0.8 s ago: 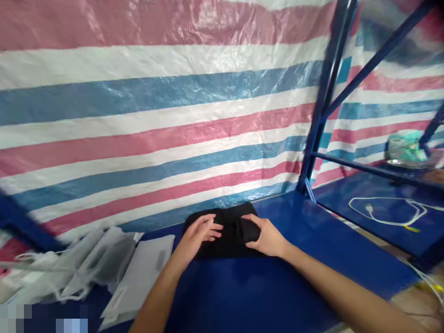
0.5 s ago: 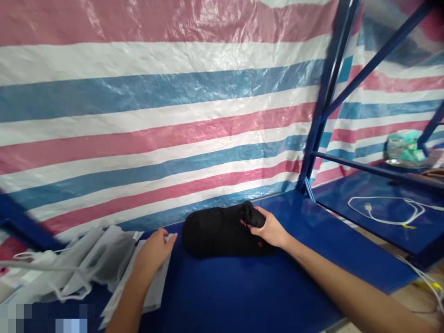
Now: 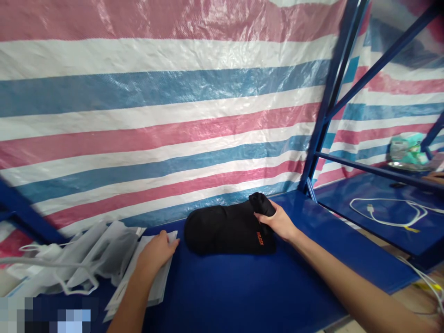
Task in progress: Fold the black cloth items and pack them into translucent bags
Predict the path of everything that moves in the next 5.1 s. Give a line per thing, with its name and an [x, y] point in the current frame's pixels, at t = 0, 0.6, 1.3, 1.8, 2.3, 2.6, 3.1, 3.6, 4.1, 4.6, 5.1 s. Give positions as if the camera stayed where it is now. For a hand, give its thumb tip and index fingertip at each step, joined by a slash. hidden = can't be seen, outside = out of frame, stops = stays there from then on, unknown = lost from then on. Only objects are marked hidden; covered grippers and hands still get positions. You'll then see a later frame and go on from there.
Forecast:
rolled black sock bundle: [262, 205] [252, 224] [237, 253] [257, 222] [256, 228] [254, 230] [240, 232] [247, 228] [241, 244] [240, 252] [230, 247]
translucent zip bag with white label: [146, 270] [188, 214] [206, 225] [222, 215] [222, 220] [212, 217] [220, 210] [228, 222] [232, 236] [234, 246] [229, 242]
left hand: [176, 238]/[168, 243] [190, 225]/[193, 220] [221, 236]/[227, 235] [196, 224]/[200, 223] [205, 233]/[210, 234] [200, 230]/[209, 228] [216, 238]/[228, 219] [236, 256]/[248, 242] [229, 243]/[227, 229] [237, 252]/[237, 242] [224, 234]/[228, 233]
right hand: [255, 215]/[257, 207] [253, 234]/[242, 212] [242, 258]/[224, 238] [260, 234]/[247, 211] [260, 240]/[243, 219] [256, 242]/[241, 219] [241, 248]/[230, 220] [241, 235]/[239, 228] [240, 252]/[233, 242] [242, 259]/[238, 248] [245, 241]/[238, 227]

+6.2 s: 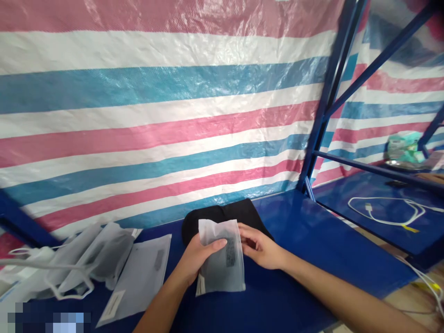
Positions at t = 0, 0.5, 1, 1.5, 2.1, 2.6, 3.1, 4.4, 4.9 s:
rolled black sock bundle: [222, 261] [225, 280] [224, 274] [214, 232] [214, 226] [204, 224] hidden hidden hidden
translucent zip bag with white label: [221, 257] [230, 277] [229, 271] [213, 229] [214, 222] [211, 224] [223, 222] [129, 249] [129, 249]
black socks: [225, 213] [225, 213] [225, 213] [225, 213] [225, 213] [225, 213] [225, 213] [225, 213] [229, 262]
left hand: [226, 240]/[226, 233] [232, 251]/[232, 248] [231, 248]/[232, 243] [198, 222]/[206, 215] [205, 231]/[187, 213] [230, 242]/[237, 237] [206, 227]/[211, 225] [172, 248]/[174, 237] [205, 318]/[210, 285]
right hand: [237, 247]/[225, 237] [234, 249]/[232, 239] [239, 251]/[241, 238] [241, 228]/[230, 232] [241, 227]/[238, 227] [237, 240]/[230, 240] [247, 217]/[245, 219] [245, 255]/[243, 239] [280, 327]/[253, 284]

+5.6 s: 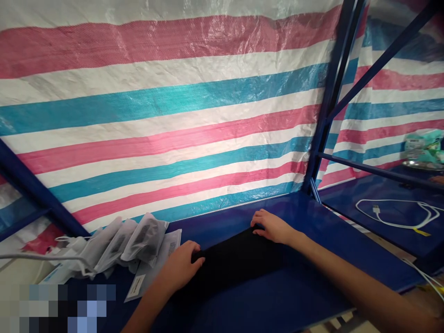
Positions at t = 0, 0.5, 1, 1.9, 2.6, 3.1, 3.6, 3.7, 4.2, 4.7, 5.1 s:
black socks: [232, 260] [240, 262] [245, 258] [238, 249] [227, 226] [224, 223] [222, 221] [223, 221] [224, 220] [227, 225] [227, 225]
left hand: [202, 256]/[202, 253] [242, 319]/[245, 292] [247, 290]/[249, 270] [237, 238]/[234, 233] [227, 247]/[233, 242] [228, 234]/[233, 235] [223, 234]/[229, 234] [224, 237]/[231, 232] [224, 235]/[228, 226] [225, 233]/[224, 229] [223, 227]/[223, 226]
right hand: [255, 231]/[252, 229] [224, 242]/[225, 226] [223, 264]/[218, 241] [242, 236]/[239, 226] [240, 249]/[238, 243] [237, 239]/[232, 239] [240, 239]/[231, 235] [238, 236]/[231, 231] [235, 225]/[235, 222] [238, 229]/[236, 226] [236, 235]/[230, 223]

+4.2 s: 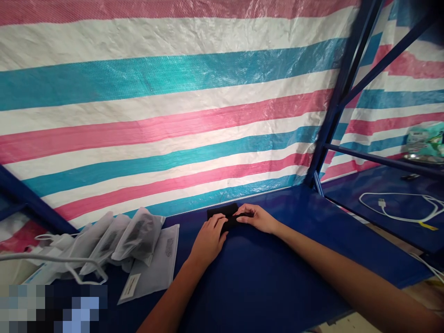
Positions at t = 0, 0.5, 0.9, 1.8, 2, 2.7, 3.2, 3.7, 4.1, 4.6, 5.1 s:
black socks: [227, 216] [230, 222] [230, 221] [231, 232] [230, 237] [238, 238] [237, 252] [238, 255] [238, 255] [245, 238] [253, 223]
translucent zip bag with white label: [153, 266] [153, 266] [153, 266] [153, 266] [153, 266] [162, 270] [207, 276] [186, 258] [189, 249] [221, 221] [229, 214]
left hand: [224, 231]/[229, 221] [226, 228]/[225, 224] [223, 222]/[223, 222] [230, 228]/[233, 226] [224, 227]/[228, 225] [180, 221]/[183, 216] [228, 233]/[220, 209] [232, 239]/[229, 215] [233, 237]/[231, 221] [220, 230]/[222, 219] [214, 230]/[219, 225]
right hand: [237, 220]/[236, 217] [240, 224]/[238, 221] [238, 231]/[231, 218] [231, 230]/[220, 215] [229, 233]/[222, 223] [238, 226]/[233, 229] [236, 237]/[225, 226] [235, 238]/[233, 238] [237, 236]/[236, 239] [247, 220]/[245, 222] [257, 209]/[254, 210]

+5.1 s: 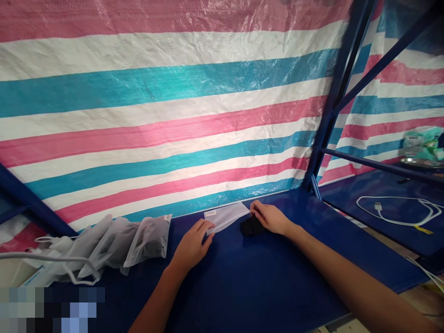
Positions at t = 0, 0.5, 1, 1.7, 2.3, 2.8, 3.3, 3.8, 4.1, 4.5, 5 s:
black socks: [251, 227] [245, 231] [245, 214] [241, 230] [230, 234] [222, 237] [225, 238] [221, 238] [221, 240] [223, 239] [226, 215]
translucent zip bag with white label: [226, 217] [217, 217] [225, 211] [234, 227] [227, 233] [219, 232] [223, 234] [220, 233] [220, 234] [221, 236] [219, 213]
left hand: [212, 233]/[217, 228] [213, 231]/[220, 229] [233, 239]/[245, 230] [236, 234]/[230, 222] [230, 234]/[230, 230] [220, 224]/[224, 224] [227, 230]/[229, 228] [224, 228]/[228, 226] [222, 227]/[229, 229] [220, 222]/[221, 223] [217, 225]/[190, 203]
right hand: [254, 212]/[252, 213] [248, 216]/[245, 215] [253, 203]/[253, 201] [241, 216]/[248, 214] [237, 222]/[243, 221] [236, 229]/[233, 220] [237, 231]/[236, 222] [233, 242]/[236, 230] [233, 241]/[232, 246] [235, 240]/[227, 241] [243, 222]/[239, 221]

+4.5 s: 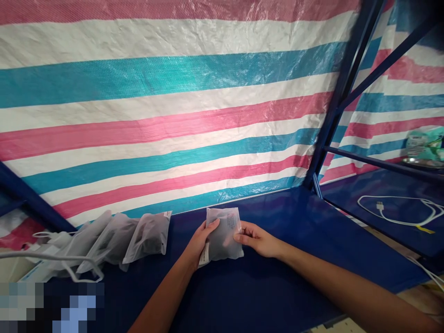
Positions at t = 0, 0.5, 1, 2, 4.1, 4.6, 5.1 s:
black socks: [223, 237] [226, 212] [222, 223] hidden hidden hidden hidden
translucent zip bag with white label: [222, 234] [220, 210] [223, 223] [225, 219] [167, 229] stops
left hand: [220, 220]/[221, 220] [217, 223]/[190, 199] [231, 235]/[225, 213] [208, 219]/[211, 217] unknown
right hand: [236, 237]/[227, 239] [244, 220]/[240, 219] [238, 223]/[240, 216] [244, 212]/[250, 211] [239, 220]/[240, 218] [240, 219]/[240, 219] [241, 217]/[239, 212]

